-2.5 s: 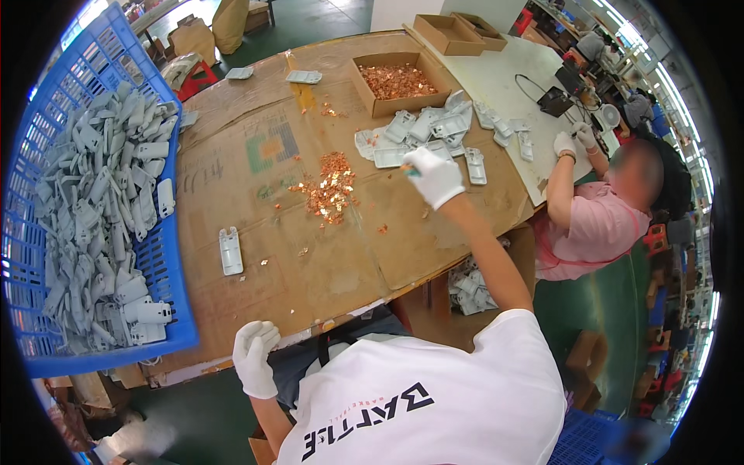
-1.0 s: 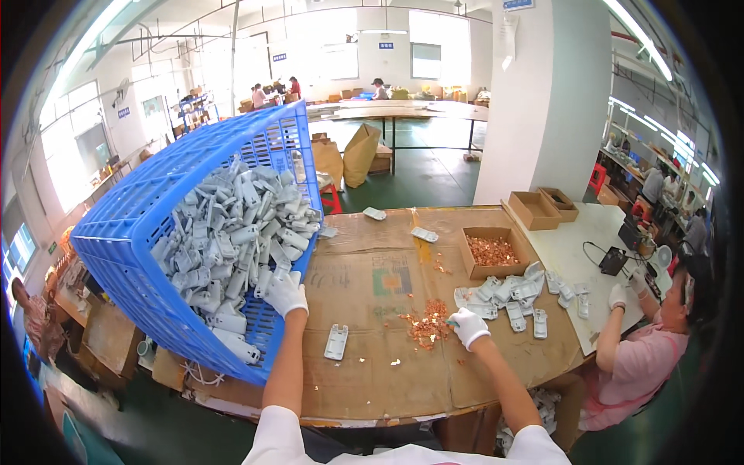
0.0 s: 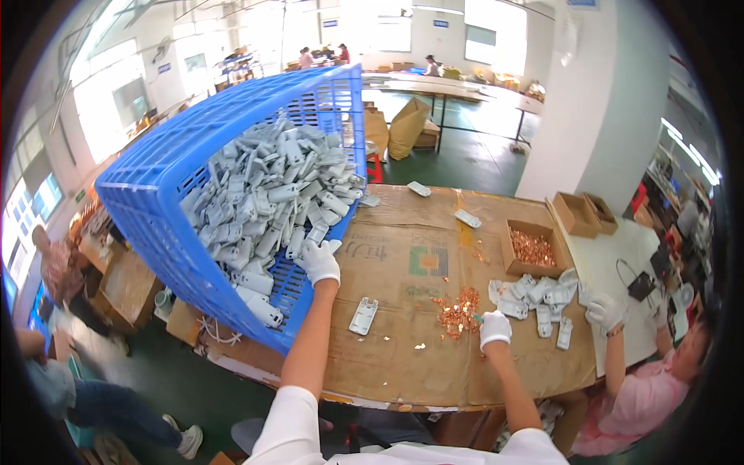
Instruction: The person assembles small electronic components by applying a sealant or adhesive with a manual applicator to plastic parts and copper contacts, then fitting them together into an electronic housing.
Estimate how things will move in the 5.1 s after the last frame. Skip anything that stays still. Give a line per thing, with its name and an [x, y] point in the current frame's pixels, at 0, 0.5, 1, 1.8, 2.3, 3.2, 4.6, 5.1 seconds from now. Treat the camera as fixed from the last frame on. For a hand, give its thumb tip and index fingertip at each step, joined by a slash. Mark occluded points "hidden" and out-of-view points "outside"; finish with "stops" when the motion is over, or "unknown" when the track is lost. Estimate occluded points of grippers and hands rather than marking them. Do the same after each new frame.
teal-tipped applicator with orange end: [480, 319] [485, 337] [464, 328] [460, 321] [467, 313] [417, 346] [424, 395] [445, 439]
grey plastic housing: [314, 237] [338, 253] [342, 259] [347, 269] [343, 267] [342, 274] [410, 398] [433, 443]
left hand: [324, 253]/[324, 250] [340, 272]/[339, 265] [352, 276]/[349, 274] [349, 273]/[345, 259] [349, 270]/[343, 260] [346, 286]/[345, 267] [413, 402]/[410, 386] [435, 450]/[439, 435]
right hand: [484, 323]/[484, 324] [486, 337]/[483, 331] [470, 331]/[461, 319] [464, 322]/[461, 315] [467, 316]/[470, 311] [417, 349]/[412, 341] [420, 396]/[425, 389] [438, 442]/[441, 436]

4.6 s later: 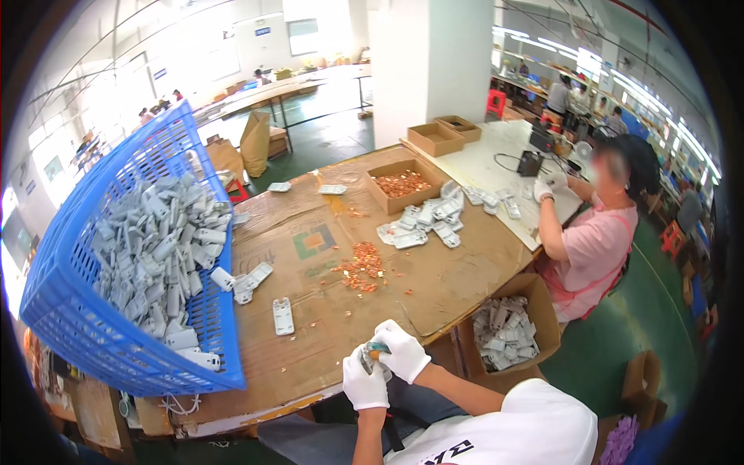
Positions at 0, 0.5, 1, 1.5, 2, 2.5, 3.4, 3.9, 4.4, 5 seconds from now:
teal-tipped applicator with orange end: [377, 349] [428, 376] [412, 385] [386, 377] [371, 382] [416, 424] [422, 424] [423, 396] [430, 421] [422, 420]
grey plastic housing: [369, 359] [419, 385] [408, 387] [384, 382] [373, 386] [374, 388] [386, 395] [385, 399] [395, 395] [388, 395]
left hand: [374, 361]/[361, 349] [427, 390]/[418, 375] [413, 394]/[404, 384] [387, 381]/[375, 373] [364, 380]/[364, 373] [366, 380]/[362, 367] [380, 392]/[379, 371] [378, 398]/[381, 380] [390, 397]/[389, 376] [386, 394]/[383, 373]
right hand: [374, 352]/[374, 343] [423, 381]/[423, 376] [405, 389]/[404, 384] [389, 377]/[380, 367] [374, 378]/[365, 355] [424, 459]/[418, 446] [445, 431]/[427, 443] [453, 402]/[446, 419] [449, 441]/[441, 443] [425, 447]/[438, 438]

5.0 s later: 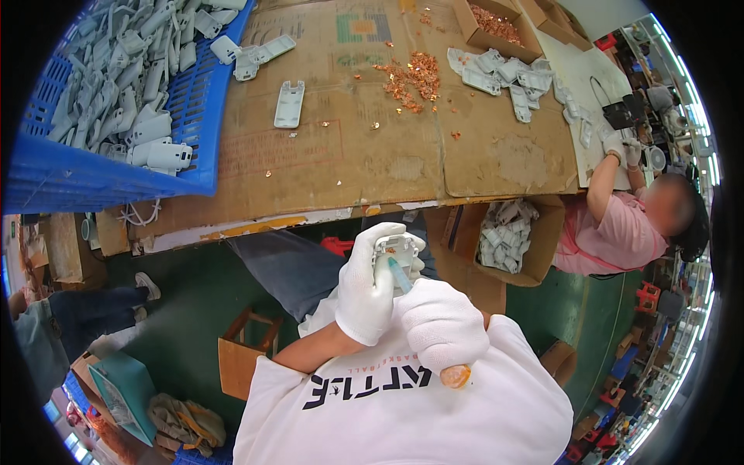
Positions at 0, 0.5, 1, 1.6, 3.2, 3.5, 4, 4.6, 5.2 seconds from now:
teal-tipped applicator with orange end: [425, 322] [438, 320] [402, 258] hidden hidden [410, 162] [386, 157] [321, 240] [337, 280]
grey plastic housing: [289, 103] [289, 103] [289, 103] [289, 103] [273, 90] [265, 73] [264, 77] [309, 237] [331, 291]
grey plastic housing: [394, 260] [396, 266] [355, 208] [564, 100] hidden hidden hidden hidden hidden
grey plastic housing: [276, 48] [276, 48] [276, 48] [276, 48] [276, 48] [298, 44] [290, 75] [260, 93] [260, 93]
left hand: [391, 257]/[400, 229] [384, 270]/[392, 242] [355, 198]/[344, 170] [373, 173]/[366, 144] [253, 59]/[236, 53] [284, 49]/[286, 50] [273, 88]/[279, 77] [317, 241]/[282, 214] [335, 296]/[321, 286]
right hand: [416, 359]/[432, 353] [438, 375]/[437, 363] [371, 286]/[368, 261] [553, 109]/[551, 106] [405, 119]/[405, 112] [409, 159]/[403, 150] [384, 161]/[376, 145] [323, 239]/[309, 234] [334, 285]/[327, 271]

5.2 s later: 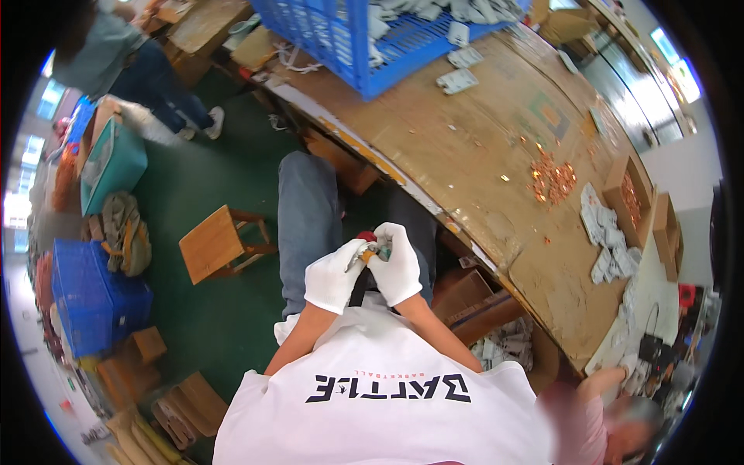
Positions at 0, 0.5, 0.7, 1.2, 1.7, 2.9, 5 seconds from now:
teal-tipped applicator with orange end: [375, 252] [347, 264] [359, 266] [370, 327] [382, 344] [378, 342] [433, 289]
grey plastic housing: [363, 255] [339, 282] [352, 287] [357, 297] [366, 315] [367, 312] [419, 228]
left hand: [362, 261]/[363, 243] [335, 271]/[335, 261] [344, 268]/[346, 260] [355, 284]/[366, 278] [365, 312]/[377, 299] [368, 308]/[376, 297] [401, 223]/[419, 201]
right hand: [369, 254]/[377, 238] [349, 269]/[337, 260] [356, 269]/[346, 258] [365, 360]/[361, 354] [377, 370]/[381, 357] [355, 356]/[358, 345] [382, 283]/[397, 265]

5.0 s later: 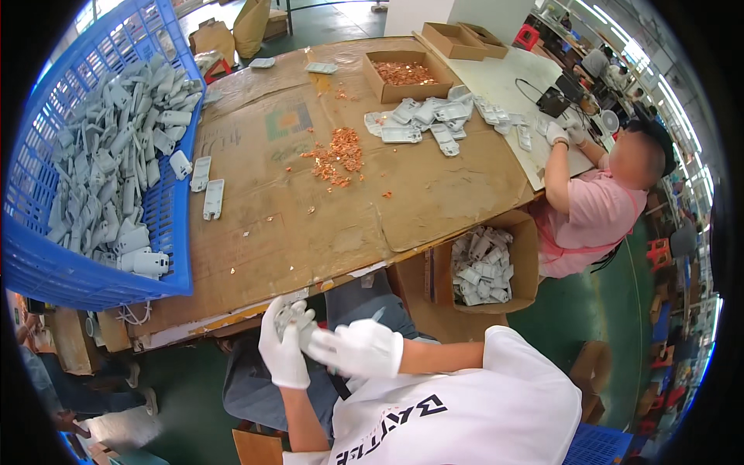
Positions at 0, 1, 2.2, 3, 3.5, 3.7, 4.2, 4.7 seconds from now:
teal-tipped applicator with orange end: [363, 332] hidden [329, 137] [335, 132] [317, 121] [304, 144] [267, 223] [234, 324]
grey plastic housing: [300, 324] [448, 144] hidden hidden hidden hidden hidden hidden
grey plastic housing: hidden hidden [278, 249] [270, 253] [260, 251] [279, 237] [264, 234] [239, 324]
left hand: [294, 328]/[285, 301] [270, 302]/[268, 286] [285, 256]/[267, 231] [274, 256]/[266, 241] [267, 248]/[261, 239] [283, 240]/[278, 229] [265, 237]/[243, 221] [237, 325]/[218, 322]
right hand: [334, 371]/[324, 354] [443, 157]/[449, 152] [330, 141]/[329, 139] [333, 139]/[329, 131] [318, 124]/[317, 120] [324, 125]/[327, 120] [308, 119]/[307, 116] [241, 320]/[227, 325]

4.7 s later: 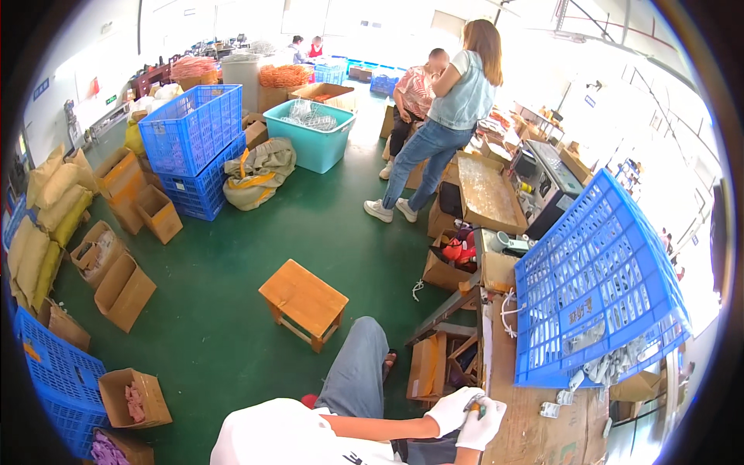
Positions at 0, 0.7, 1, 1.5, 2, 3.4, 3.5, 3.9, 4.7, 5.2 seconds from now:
teal-tipped applicator with orange end: [478, 408] [475, 426] [464, 435] outside outside outside outside outside outside outside
grey plastic housing: [472, 409] [468, 422] [467, 431] [465, 449] [462, 456] outside outside hidden hidden hidden
left hand: [473, 408]/[481, 393] [464, 426]/[471, 417] [454, 430]/[460, 428] [468, 444]/[478, 446] [462, 453]/[471, 456] outside outside [478, 444]/[483, 444] [564, 392]/[571, 384] [573, 393]/[573, 386]
right hand: [477, 414]/[481, 404] [465, 424]/[469, 418] [460, 431]/[469, 422] outside outside outside outside unknown

